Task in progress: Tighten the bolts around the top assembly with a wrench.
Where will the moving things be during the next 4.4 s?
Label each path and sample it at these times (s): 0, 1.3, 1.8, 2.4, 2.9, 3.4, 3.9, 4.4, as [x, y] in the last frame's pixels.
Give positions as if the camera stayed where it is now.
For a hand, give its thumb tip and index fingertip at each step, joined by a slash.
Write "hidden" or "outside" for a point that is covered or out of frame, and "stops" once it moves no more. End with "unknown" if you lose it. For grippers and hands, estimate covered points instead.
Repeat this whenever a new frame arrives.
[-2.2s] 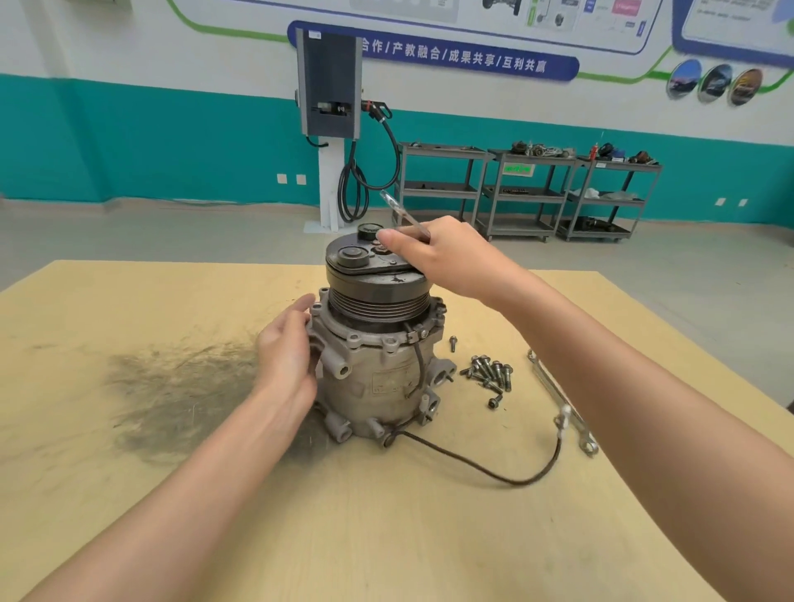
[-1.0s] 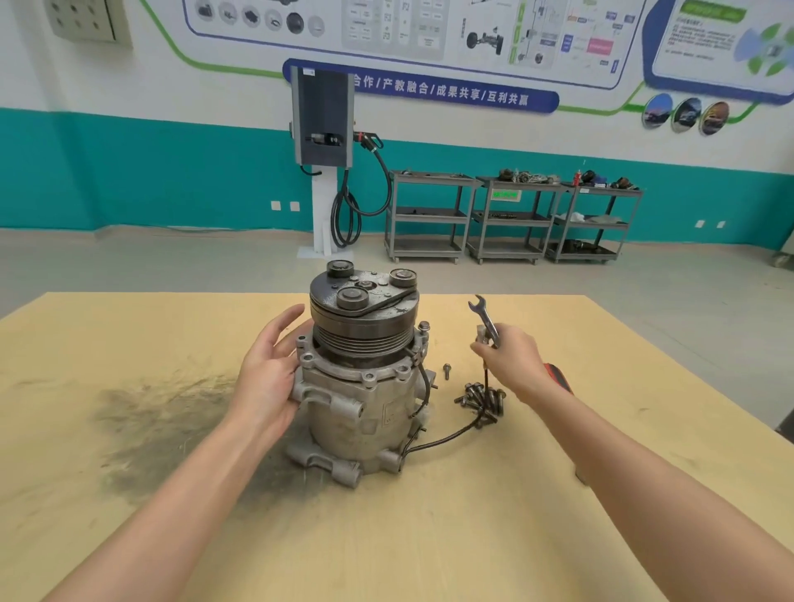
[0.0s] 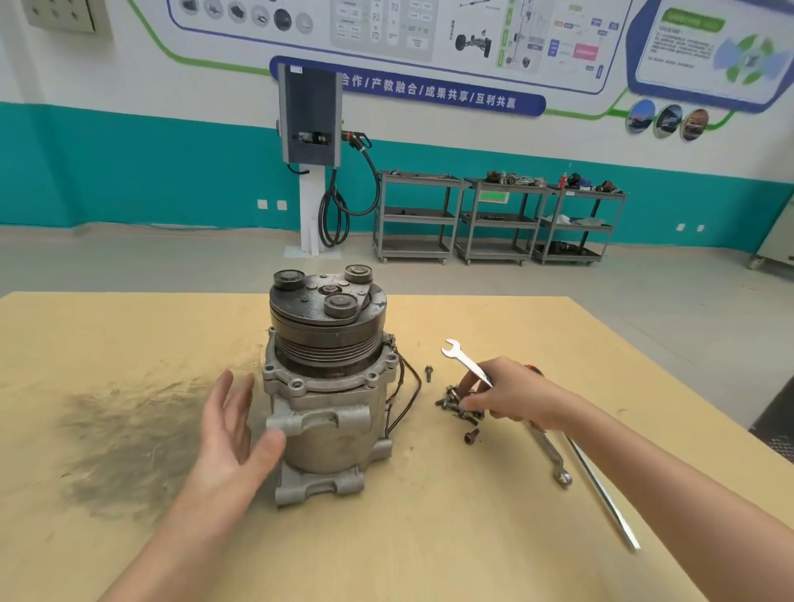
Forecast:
gray metal compressor with pulley: [329, 385] [334, 381] [338, 378] stops
silver open-end wrench: [479, 372] [436, 331] [428, 334] [431, 332] [431, 338] [431, 338] [437, 343] [434, 345]
small steel bolt: [462, 400] [396, 337] [392, 347] [399, 344] [401, 344] [403, 344] [405, 344] hidden
left hand: [293, 437]/[238, 360] [347, 457]/[289, 371] [352, 454]/[295, 369] stops
right hand: [462, 405]/[463, 401] [403, 333]/[398, 335] [388, 344]/[401, 344] [399, 340]/[404, 342] stops

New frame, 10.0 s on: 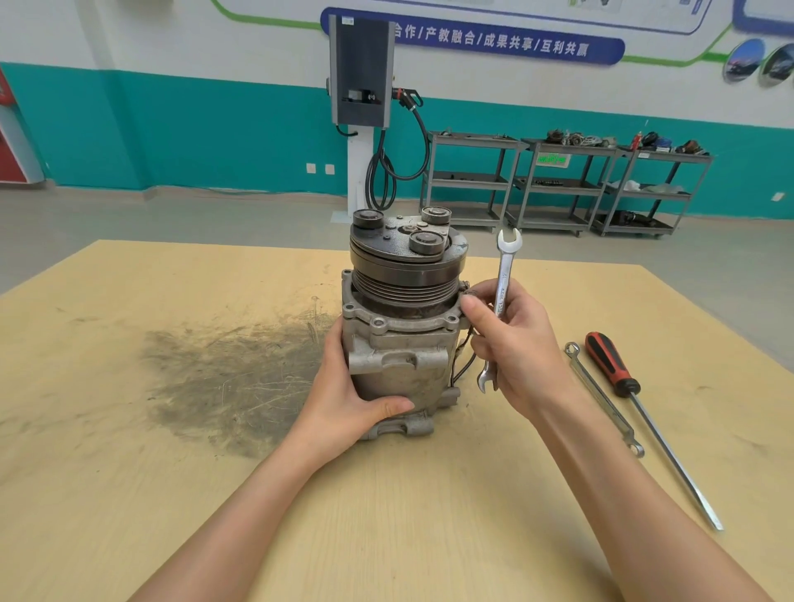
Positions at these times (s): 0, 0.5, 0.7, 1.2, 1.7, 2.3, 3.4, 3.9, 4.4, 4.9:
silver open-end wrench: [499, 309] [500, 309] [499, 308] [500, 309] [496, 310] [506, 304] [513, 293] [505, 306] stops
right hand: [462, 298]/[470, 301] [466, 297]/[467, 299] [465, 298]/[466, 300] [462, 298]/[473, 301] [469, 296]/[462, 296] [493, 279]/[473, 295] [480, 277]/[475, 284] [462, 300]/[470, 300] [468, 300]/[465, 298] [461, 300]/[473, 304]

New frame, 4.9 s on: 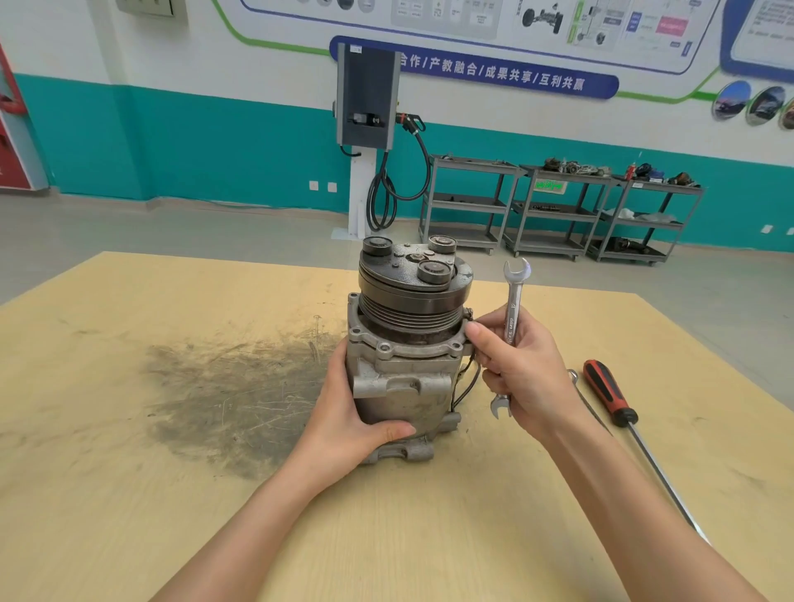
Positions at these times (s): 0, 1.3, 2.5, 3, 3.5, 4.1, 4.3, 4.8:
silver open-end wrench: [509, 336] [506, 339] [526, 277] [489, 286] [486, 284] [473, 287] [492, 292] [544, 363]
right hand: [465, 327]/[477, 330] [463, 323]/[476, 329] [530, 242]/[508, 276] [478, 257]/[476, 283] [479, 253]/[474, 281] [461, 256]/[467, 282] [488, 264]/[483, 286] [523, 333]/[515, 357]

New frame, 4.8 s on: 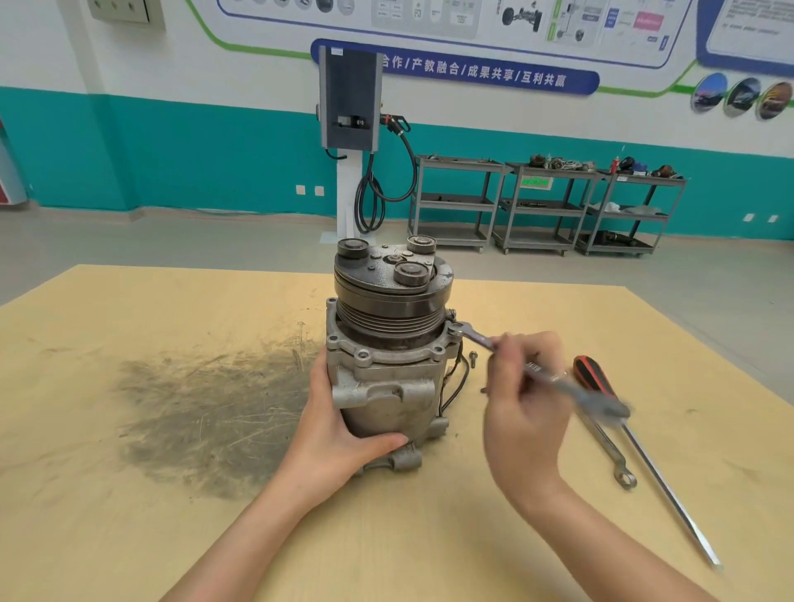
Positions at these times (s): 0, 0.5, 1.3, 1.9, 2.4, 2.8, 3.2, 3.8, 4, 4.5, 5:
silver open-end wrench: [527, 365] [538, 309] [472, 288] [552, 329] [552, 262] [498, 290] [487, 300] [541, 321] [525, 367] [554, 276] [504, 288]
right hand: [505, 334]/[498, 359] [528, 284]/[511, 307] [468, 261]/[470, 284] [551, 301]/[526, 324] [531, 239]/[504, 273] [501, 270]/[491, 289] [485, 282]/[483, 299] [541, 301]/[513, 324] [508, 335]/[496, 353] [535, 252]/[503, 288] [507, 267]/[493, 289]

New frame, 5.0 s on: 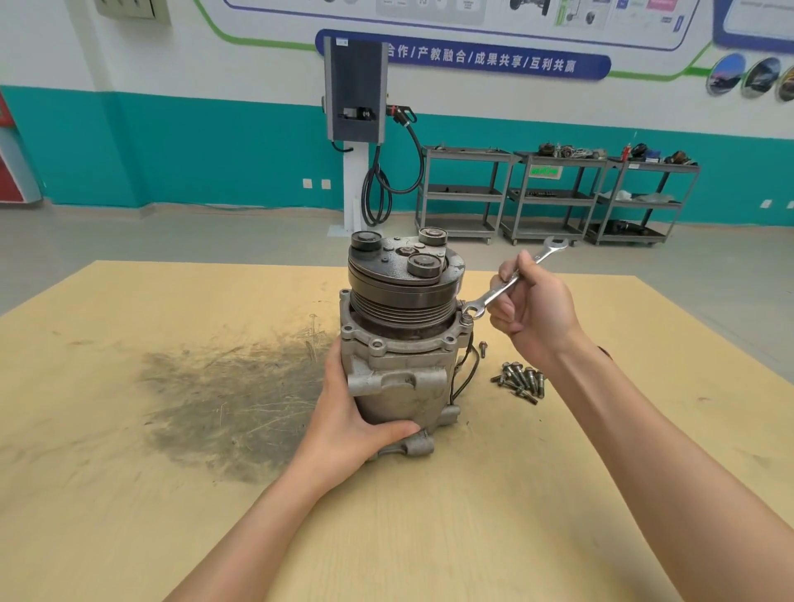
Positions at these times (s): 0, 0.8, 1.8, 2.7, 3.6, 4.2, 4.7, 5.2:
silver open-end wrench: [515, 278] [524, 290] [594, 280] [540, 342] [534, 325] [512, 337] [513, 345] [500, 319]
small steel bolt: hidden hidden hidden [519, 358] [468, 311] [470, 315] hidden hidden
left hand: [419, 429]/[360, 335] [419, 427]/[360, 336] [417, 427]/[359, 335] [417, 427]/[361, 338] [441, 425]/[346, 331] [434, 421]/[354, 329] [423, 423]/[355, 333] [435, 409]/[334, 340]
right hand: [518, 257]/[503, 279] [521, 267]/[512, 291] [584, 251]/[568, 294] [515, 349]/[518, 347] [465, 316]/[471, 307] [462, 325]/[473, 303] [489, 306]/[457, 336] [477, 291]/[451, 320]

